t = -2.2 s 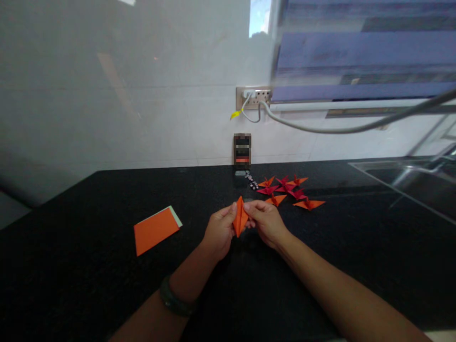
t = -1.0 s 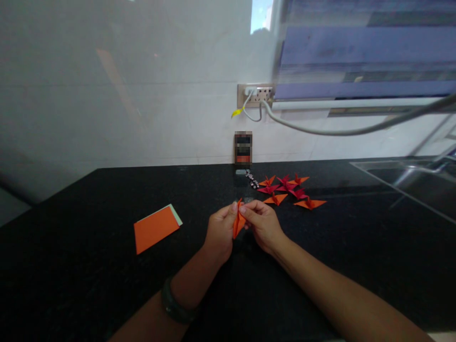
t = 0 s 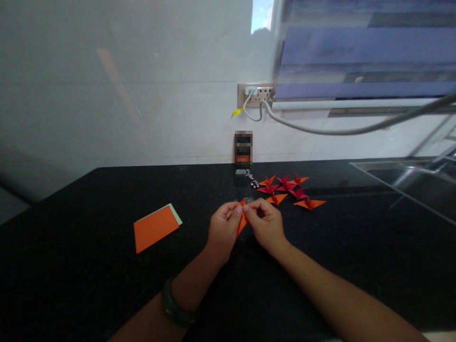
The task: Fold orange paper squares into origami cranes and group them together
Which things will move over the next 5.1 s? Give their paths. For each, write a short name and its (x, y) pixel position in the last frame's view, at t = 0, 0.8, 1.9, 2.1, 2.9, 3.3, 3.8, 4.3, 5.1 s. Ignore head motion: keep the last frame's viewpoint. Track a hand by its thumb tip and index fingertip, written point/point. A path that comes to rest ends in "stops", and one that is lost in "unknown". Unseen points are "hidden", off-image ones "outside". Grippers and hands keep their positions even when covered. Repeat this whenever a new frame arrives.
partly folded orange origami paper: (242, 219) (240, 217) (240, 212) (242, 210) (240, 222) (241, 218) (240, 221) (237, 207) (240, 213)
left hand: (244, 207)/(243, 206) (245, 209)/(244, 208) (239, 213)/(243, 213) (238, 213)/(242, 213) (247, 213)/(245, 213) (246, 213)/(246, 214) (246, 212)/(245, 213) (240, 206)/(236, 206) (235, 204)/(235, 211)

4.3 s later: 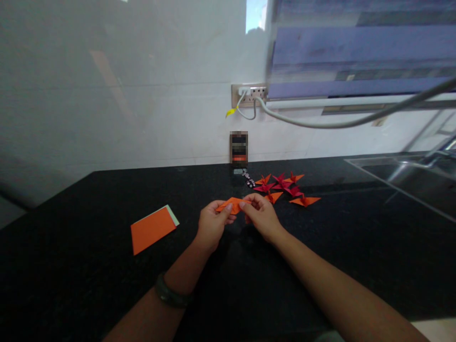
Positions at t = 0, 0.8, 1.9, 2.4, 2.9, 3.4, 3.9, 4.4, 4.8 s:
partly folded orange origami paper: (232, 206) (235, 212) (234, 220) (230, 211) (251, 210) (237, 216) (239, 197) stops
left hand: (235, 205)/(232, 205) (230, 203)/(230, 210) (231, 204)/(230, 211) (225, 201)/(227, 206) (236, 205)/(245, 217) (235, 208)/(240, 211) (242, 195)/(244, 190) (237, 195)/(241, 196) (236, 195)/(241, 195)
right hand: (240, 203)/(243, 204) (240, 202)/(240, 206) (233, 212)/(233, 212) (224, 217)/(230, 230) (256, 218)/(248, 211) (243, 215)/(239, 198) (247, 192)/(241, 189) stops

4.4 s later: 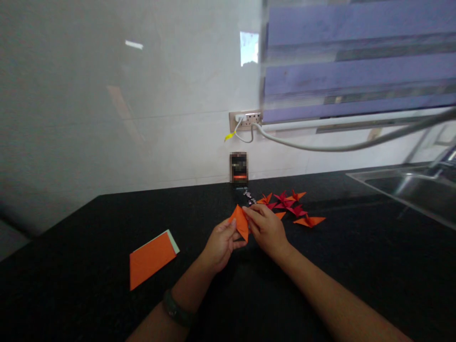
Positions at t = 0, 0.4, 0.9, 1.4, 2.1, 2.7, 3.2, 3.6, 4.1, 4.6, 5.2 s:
right hand: (250, 217)/(241, 209) (248, 219)/(240, 210) (247, 220)/(240, 212) (246, 220)/(241, 219) (247, 221)/(242, 220) (250, 218)/(247, 217) (249, 219)/(245, 218) (246, 221)/(239, 211) (248, 219)/(243, 218) (248, 217)/(246, 221) (238, 235)/(231, 223)

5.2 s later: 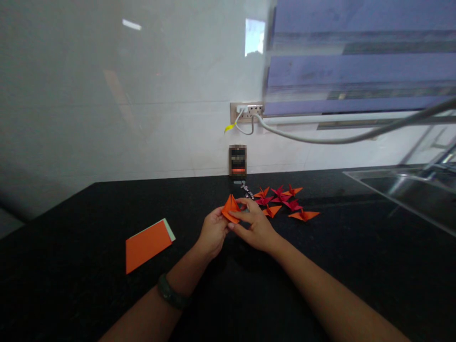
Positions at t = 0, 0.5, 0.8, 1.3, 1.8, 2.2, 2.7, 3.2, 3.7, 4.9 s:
partly folded orange origami paper: (231, 209) (235, 211) (238, 212) (238, 216) (240, 217) (241, 216) (241, 218) (238, 216) (232, 213) (227, 215)
left hand: (238, 216)/(235, 207) (238, 215)/(237, 206) (239, 219)/(240, 205) (239, 216)/(237, 203) (240, 220)/(240, 215) (235, 212)/(238, 215) (240, 215)/(239, 219) (238, 213)/(236, 217) (233, 211)/(232, 213) (228, 207)/(224, 209)
right hand: (233, 225)/(227, 214) (239, 214)/(242, 210) (240, 214)/(243, 204) (238, 215)/(242, 219) (242, 212)/(243, 218) (240, 211)/(241, 215) (239, 215)/(238, 213) (238, 210)/(237, 213) (235, 211)/(234, 214) (233, 221)/(237, 216)

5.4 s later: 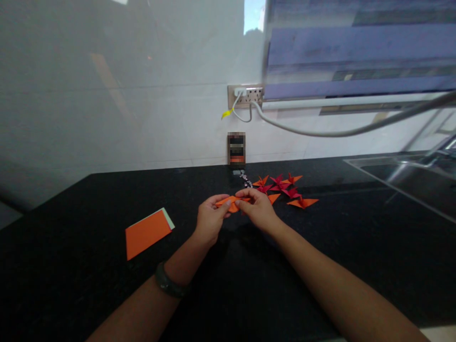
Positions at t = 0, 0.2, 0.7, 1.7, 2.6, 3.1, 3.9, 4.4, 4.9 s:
left hand: (233, 201)/(229, 196) (237, 204)/(235, 202) (236, 200)/(236, 206) (237, 200)/(235, 204) (238, 201)/(231, 202) (241, 203)/(237, 201) (240, 205)/(239, 201) (239, 204)/(238, 205) (241, 205)/(238, 207)
right hand: (235, 201)/(236, 197) (236, 201)/(236, 193) (235, 200)/(235, 189) (242, 195)/(238, 194) (233, 202)/(235, 196) (232, 202)/(234, 201) (248, 186)/(242, 187) (236, 197)/(239, 200) (246, 186)/(239, 194)

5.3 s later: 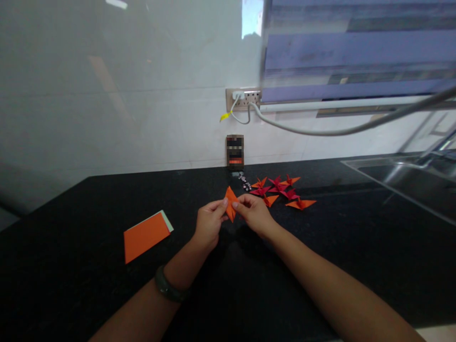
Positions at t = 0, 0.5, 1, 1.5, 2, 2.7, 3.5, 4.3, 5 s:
left hand: (231, 200)/(232, 201) (231, 200)/(230, 204) (234, 203)/(233, 204) (238, 207)/(235, 206) (233, 204)/(231, 202) (231, 201)/(228, 201) (234, 203)/(236, 205) (231, 200)/(232, 199) (230, 201)/(232, 199)
right hand: (232, 204)/(235, 207) (231, 204)/(236, 212) (234, 199)/(235, 204) (235, 204)/(234, 201) (236, 200)/(238, 200) (233, 203)/(236, 201) (236, 203)/(236, 201) (236, 203)/(227, 198) (236, 204)/(230, 202)

